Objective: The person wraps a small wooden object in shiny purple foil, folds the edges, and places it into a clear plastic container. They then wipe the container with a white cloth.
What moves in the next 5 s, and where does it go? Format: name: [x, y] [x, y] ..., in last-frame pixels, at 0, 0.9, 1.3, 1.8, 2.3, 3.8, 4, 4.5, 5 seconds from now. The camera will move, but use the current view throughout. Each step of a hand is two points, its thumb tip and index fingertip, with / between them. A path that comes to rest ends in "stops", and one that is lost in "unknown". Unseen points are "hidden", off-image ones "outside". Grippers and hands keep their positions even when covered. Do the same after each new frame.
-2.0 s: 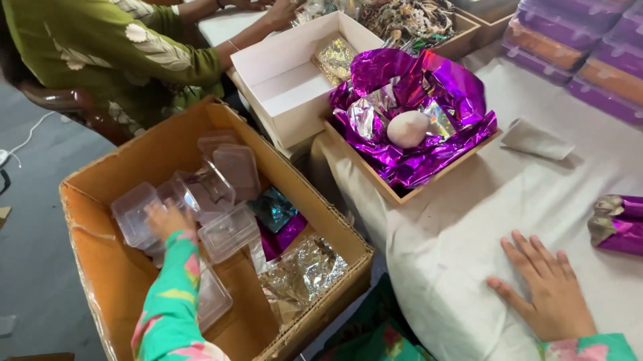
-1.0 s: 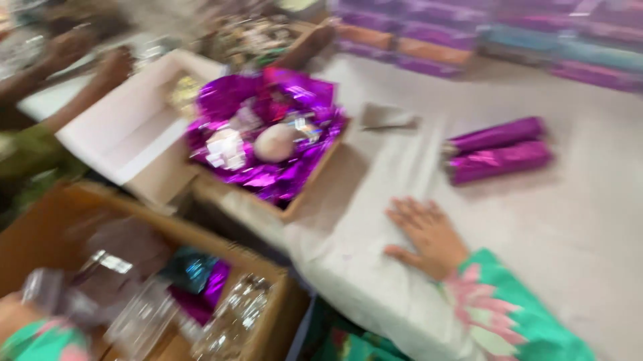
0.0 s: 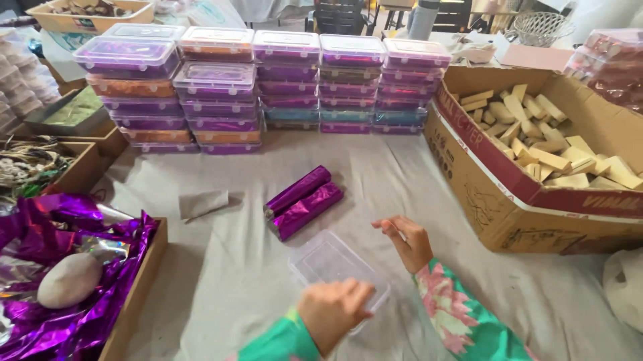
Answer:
clear hinged plastic container: [337, 271] [356, 234] [357, 236] [358, 250] [368, 223] [355, 219] [355, 219] [355, 219] [353, 214]
small white cloth: [204, 205] [204, 205] [204, 205] [204, 205] [204, 205] [222, 201] [238, 190] [333, 216] [353, 236]
left hand: [362, 305]/[360, 294] [340, 263]/[336, 224] [338, 253]/[334, 230] [315, 222]/[292, 211] [347, 263]/[340, 232] [213, 206]/[213, 197] [230, 197]/[225, 194] [330, 216]/[323, 213] [357, 263]/[346, 221]
right hand: [385, 226]/[378, 225] [369, 256]/[382, 207] [387, 246]/[397, 201] [388, 229]/[402, 214] [400, 224]/[404, 214] [368, 243]/[365, 240] [368, 244]/[365, 241] [384, 239]/[381, 236] [372, 241]/[368, 228]

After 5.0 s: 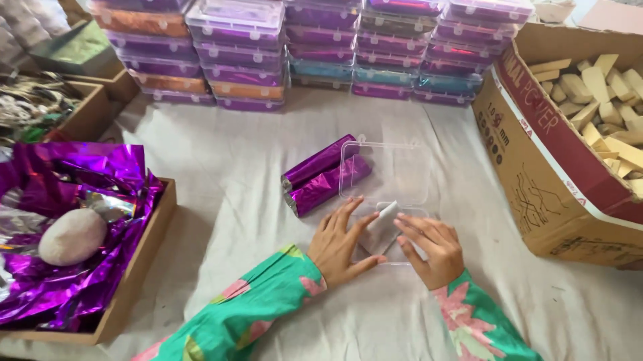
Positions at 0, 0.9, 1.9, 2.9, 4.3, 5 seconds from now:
small white cloth: [381, 229] [370, 233] [399, 225] [420, 218] [371, 240] [367, 234]
left hand: [382, 260]/[375, 211] [376, 269]/[362, 205] [378, 269]/[353, 201] [376, 269]/[353, 202] [378, 269]/[359, 205] [376, 269]/[357, 206]
right hand: [403, 238]/[400, 222] [375, 246]/[371, 236] [399, 200]/[395, 191] [426, 204]/[421, 183] [374, 242]/[356, 227] [378, 243]/[364, 230]

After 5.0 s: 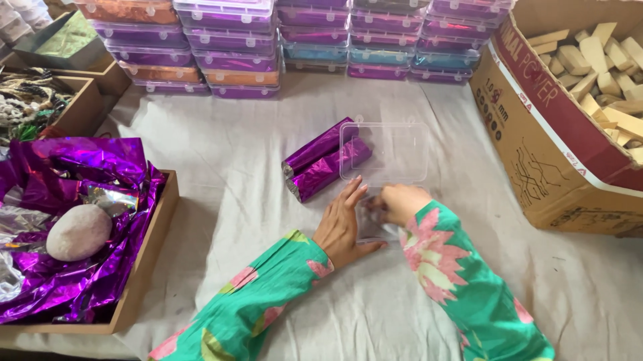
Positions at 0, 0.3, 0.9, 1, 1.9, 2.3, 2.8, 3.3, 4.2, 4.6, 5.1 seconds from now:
small white cloth: [372, 212] [370, 217] [367, 226] [367, 228] hidden hidden hidden hidden hidden [379, 211] [386, 222]
right hand: [382, 221]/[368, 209] [374, 218]/[370, 213] [396, 222]/[388, 221] [385, 231]/[372, 229] [371, 216]/[360, 210] [375, 230]/[363, 229] [377, 230]/[366, 226] [363, 220]/[355, 219] [364, 210]/[354, 204] [388, 211]/[377, 208] [394, 224]/[385, 222]

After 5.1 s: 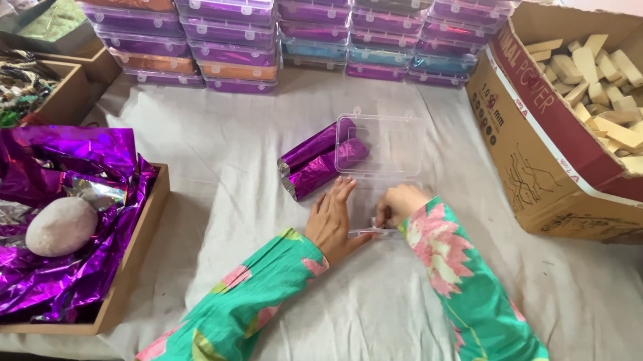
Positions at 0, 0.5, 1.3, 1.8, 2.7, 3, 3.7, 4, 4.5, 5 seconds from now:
small white cloth: [381, 223] [387, 199] [394, 223] [353, 198] [389, 218] [384, 208] [363, 186] [400, 210] [370, 214] hidden
right hand: [389, 224]/[380, 222] [394, 193]/[391, 191] [404, 219]/[399, 221] [359, 200]/[349, 195] [385, 222]/[373, 214] [391, 229]/[382, 226] [367, 209]/[356, 203] [409, 210]/[396, 202] [373, 218]/[357, 211] [361, 222]/[354, 217]

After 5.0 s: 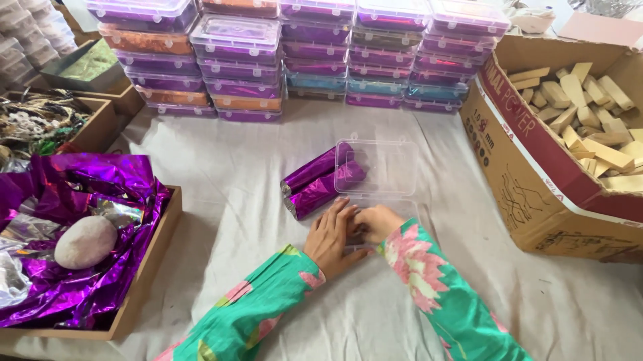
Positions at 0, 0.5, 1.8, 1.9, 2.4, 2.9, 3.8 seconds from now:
small white cloth: hidden hidden [397, 227] [393, 236] hidden hidden [354, 202]
right hand: [358, 237]/[351, 232] [365, 234]/[355, 228] [403, 223]/[397, 221] [406, 234]/[399, 229] [359, 230]/[354, 225] [354, 232]/[351, 227] [358, 220]/[350, 212]

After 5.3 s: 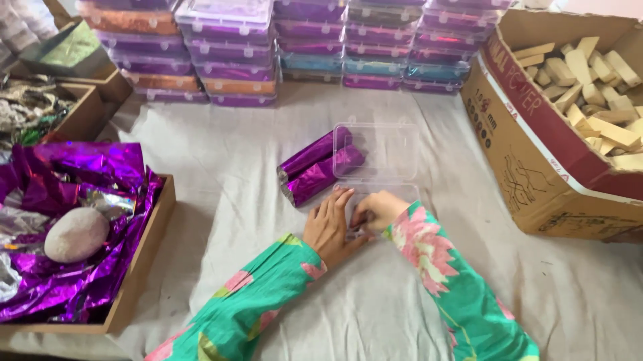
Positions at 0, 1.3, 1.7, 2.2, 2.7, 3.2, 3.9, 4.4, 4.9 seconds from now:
small white cloth: [359, 230] [448, 195] stops
curled purple foil sheet: [312, 154] [312, 154] [326, 147] [317, 143] [317, 146] [294, 125] [385, 139] [394, 143] [390, 135]
left hand: [371, 239]/[347, 188] [334, 122]/[334, 120] [330, 153]/[319, 138] [321, 151]/[309, 134] [325, 157]/[304, 125] [290, 121]/[265, 118] [376, 132]/[347, 115] [387, 138]/[353, 117] [389, 137]/[365, 119]
right hand: [366, 227]/[357, 221] [353, 203]/[358, 169] [354, 203]/[362, 167] [354, 202]/[361, 168] [357, 202]/[359, 167] [357, 201]/[361, 167] [396, 156]/[391, 148] [398, 153]/[390, 143] [407, 147]/[391, 139]

